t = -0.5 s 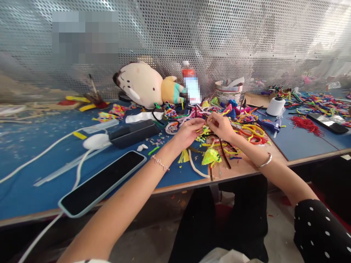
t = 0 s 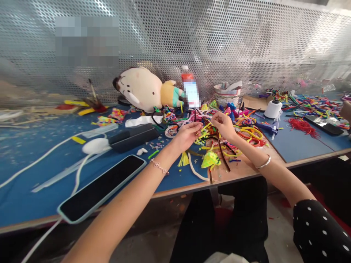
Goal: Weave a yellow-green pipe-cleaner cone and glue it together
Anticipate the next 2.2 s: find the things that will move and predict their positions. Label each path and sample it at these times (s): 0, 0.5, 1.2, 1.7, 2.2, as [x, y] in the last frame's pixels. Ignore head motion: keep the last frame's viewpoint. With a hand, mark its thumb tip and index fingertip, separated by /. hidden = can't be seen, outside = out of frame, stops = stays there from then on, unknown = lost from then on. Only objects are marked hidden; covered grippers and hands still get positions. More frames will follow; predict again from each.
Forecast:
right hand: [211, 121]/[213, 122] [207, 129]/[208, 128] [205, 130]/[206, 134] stops

